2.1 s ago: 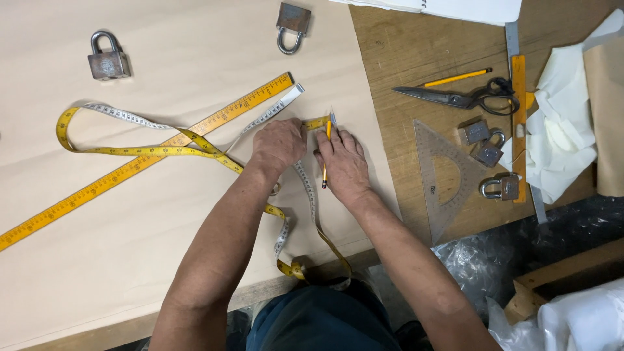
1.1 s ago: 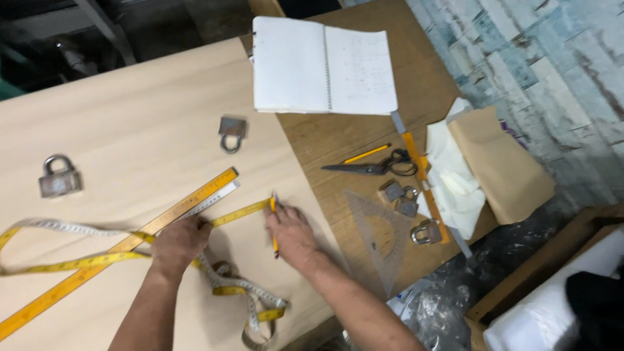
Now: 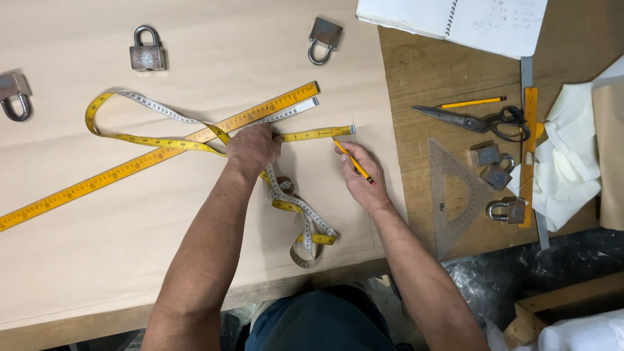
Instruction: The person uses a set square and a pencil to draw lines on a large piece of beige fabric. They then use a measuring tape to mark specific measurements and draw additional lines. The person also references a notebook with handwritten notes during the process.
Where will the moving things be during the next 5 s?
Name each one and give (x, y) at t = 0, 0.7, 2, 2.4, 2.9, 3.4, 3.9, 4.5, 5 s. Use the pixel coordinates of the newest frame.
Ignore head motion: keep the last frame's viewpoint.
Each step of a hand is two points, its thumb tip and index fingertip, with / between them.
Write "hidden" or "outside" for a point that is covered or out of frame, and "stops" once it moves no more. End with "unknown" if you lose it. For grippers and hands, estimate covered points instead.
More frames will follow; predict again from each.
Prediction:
yellow and white measuring tape: (222, 148) (223, 146) (213, 155) (199, 144) (208, 146) (208, 146) (208, 146) (208, 146) (220, 147)
yellow pencil with red eraser: (353, 160) (397, 180) (450, 268) (497, 304) (361, 190) (380, 224) (414, 189) (383, 171) (320, 179)
clear plastic set square: (454, 195) (454, 195) (446, 238) (457, 269) (330, 214) (337, 212) (334, 182) (335, 172) (333, 170)
left hand: (273, 139)/(272, 139) (273, 138)/(272, 141) (226, 195)/(225, 195) (228, 186)/(230, 170) (294, 269)/(290, 247) (317, 214)/(302, 189) (328, 200)/(300, 166) (331, 192)/(304, 161) (306, 187)/(305, 168)
right hand: (346, 156)/(340, 144) (384, 171)/(372, 159) (439, 264)/(464, 277) (480, 294)/(476, 291) (364, 195)/(362, 195) (377, 229)/(372, 231) (396, 186)/(391, 173) (371, 171)/(365, 152) (354, 192)/(350, 155)

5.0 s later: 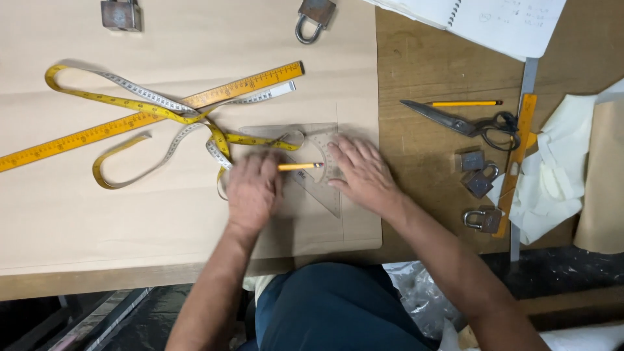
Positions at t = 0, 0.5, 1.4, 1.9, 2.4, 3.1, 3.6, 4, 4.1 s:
yellow and white measuring tape: (195, 121) (156, 143) (156, 142) (156, 142) (156, 142) (156, 142) (156, 142) (150, 140) (157, 148)
yellow pencil with red eraser: (293, 167) (234, 172) (253, 155) (284, 144) (299, 133) (272, 233) (282, 228) (320, 252) (312, 254)
clear plastic set square: (307, 159) (305, 157) (306, 158) (306, 159) (310, 158) (300, 156) (237, 198) (239, 212) (239, 212)
left hand: (278, 173)/(278, 154) (218, 176)/(216, 154) (277, 149)/(279, 148) (295, 132)/(304, 127) (306, 128)/(309, 131) (283, 226)/(284, 218) (235, 237)/(237, 221) (181, 175)/(178, 157) (184, 198)/(185, 184)
right hand: (326, 183)/(327, 145) (331, 189)/(330, 144) (332, 190)/(330, 144) (332, 190)/(331, 143) (333, 189)/(331, 142) (324, 191)/(327, 148) (288, 229)/(275, 215) (311, 255)/(308, 258) (305, 259)/(303, 262)

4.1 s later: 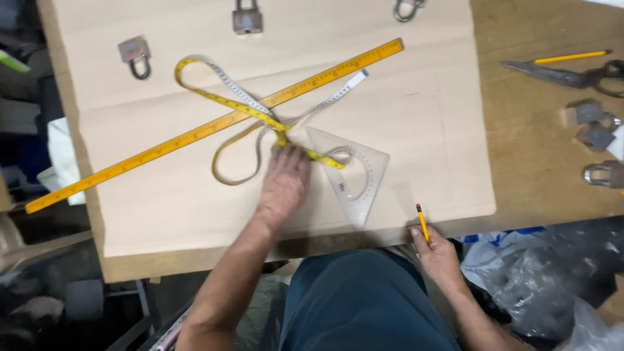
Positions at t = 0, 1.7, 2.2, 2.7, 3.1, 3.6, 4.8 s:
yellow and white measuring tape: (277, 130) (272, 124) (276, 130) (294, 137) (308, 148) (298, 155) (304, 160)
yellow pencil with red eraser: (423, 224) (256, 132) (333, 115) (433, 163) (468, 206) (472, 233) (481, 260)
right hand: (417, 229)/(412, 234) (270, 132)/(267, 122) (333, 129)/(331, 129) (427, 174)/(416, 168) (460, 211)/(449, 195) (460, 247)/(455, 249) (478, 265)/(466, 270)

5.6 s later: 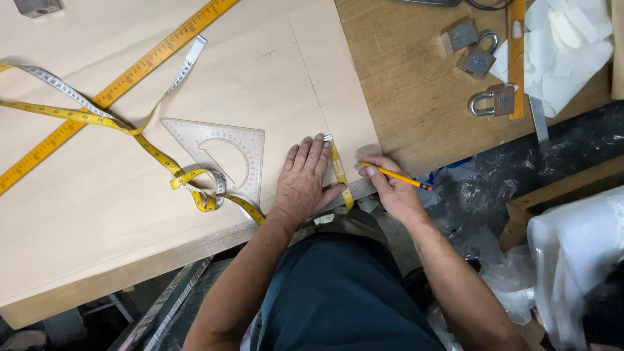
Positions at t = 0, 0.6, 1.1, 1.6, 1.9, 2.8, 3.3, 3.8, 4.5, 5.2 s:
yellow and white measuring tape: (158, 153) (159, 151) (155, 153) (153, 153) (152, 153) (60, 136) (111, 144) stops
yellow pencil with red eraser: (395, 175) (374, 192) (377, 183) (363, 145) (359, 150) (277, 203) (317, 159) (491, 7) outside (266, 181)
short orange ruler: (516, 41) (516, 41) (516, 41) (516, 41) (516, 41) (516, 41) (516, 41) (516, 10) (429, 21) (282, 89)
left hand: (346, 189)/(328, 143) (347, 187)/(328, 142) (346, 188)/(330, 144) (346, 189)/(330, 144) (346, 189)/(329, 145) outside (241, 216)/(235, 192) (273, 189)/(263, 166) (273, 184)/(264, 164) (261, 183)/(271, 183)
right hand: (368, 168)/(360, 161) (359, 184)/(351, 176) (359, 171)/(350, 160) (345, 139)/(335, 133) (344, 139)/(338, 132) (263, 202)/(257, 178) (309, 149)/(309, 138) (486, 24)/(488, 27) (436, 6)/(436, 11) (300, 154)/(280, 124)

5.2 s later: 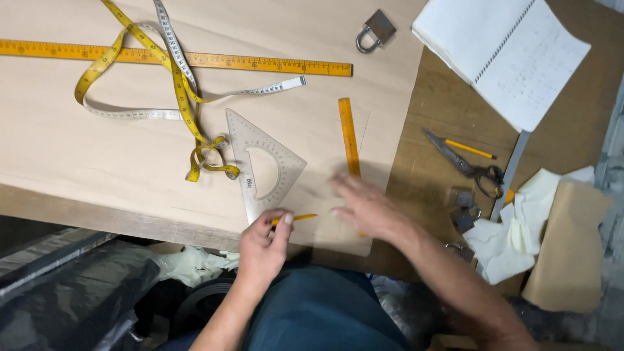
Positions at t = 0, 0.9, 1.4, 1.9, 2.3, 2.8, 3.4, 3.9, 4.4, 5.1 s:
yellow pencil with red eraser: (293, 218) (322, 251) (329, 250) (331, 249) (332, 249) (333, 247) (332, 199) (341, 133) (330, 274) (303, 231)
left hand: (290, 218)/(293, 222) (329, 257)/(323, 247) (337, 257)/(332, 247) (339, 257)/(332, 246) (339, 256)/(334, 245) (340, 254)/(334, 243) (339, 208)/(337, 197) (347, 137)/(345, 125) (337, 272)/(337, 267) (297, 248)/(296, 226)
right hand: (328, 214)/(324, 181) (350, 195)/(352, 135) (350, 195)/(352, 136) (350, 195)/(353, 136) (349, 193)/(351, 134) (349, 195)/(352, 134) (350, 195)/(352, 137) (348, 194)/(351, 137) (347, 194)/(350, 135) (319, 232)/(307, 221)

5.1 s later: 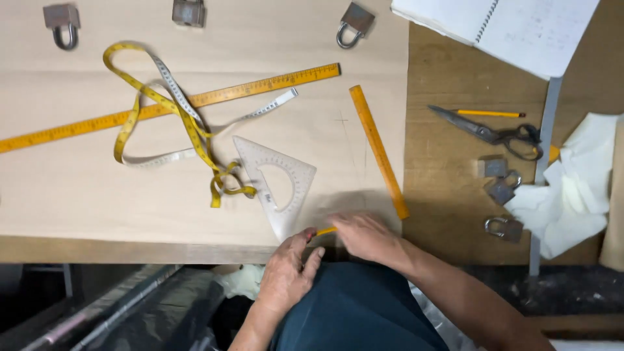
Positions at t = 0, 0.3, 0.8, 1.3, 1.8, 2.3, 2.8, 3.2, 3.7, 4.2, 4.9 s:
yellow and white measuring tape: (189, 127) (189, 127) (167, 128) (178, 129) (164, 128) (185, 153) (214, 135) (213, 141) (211, 140) (213, 138) (214, 133)
yellow pencil with red eraser: (324, 232) (323, 236) (275, 232) (312, 244) (316, 243) (385, 182) (375, 158) (378, 122) (431, 92) (416, 123) (409, 123)
short orange ruler: (379, 151) (379, 151) (379, 151) (379, 151) (379, 151) (372, 146) (429, 132) (419, 124) (438, 134) (437, 124) (437, 124)
left hand: (319, 249)/(315, 229) (260, 235)/(260, 222) (191, 164)/(192, 159) (166, 169)/(164, 166) (155, 202)/(159, 178) (235, 236)/(244, 219) (356, 187)/(363, 174) (330, 142)/(325, 146) (324, 121)/(318, 127) stops
right hand: (341, 230)/(328, 222) (333, 243)/(327, 234) (282, 243)/(281, 221) (310, 252)/(316, 230) (315, 251)/(322, 231) (379, 190)/(402, 180) (371, 164)/(364, 164) (382, 130)/(382, 132) (421, 96)/(414, 103) (402, 117)/(392, 110) (394, 119)/(386, 111)

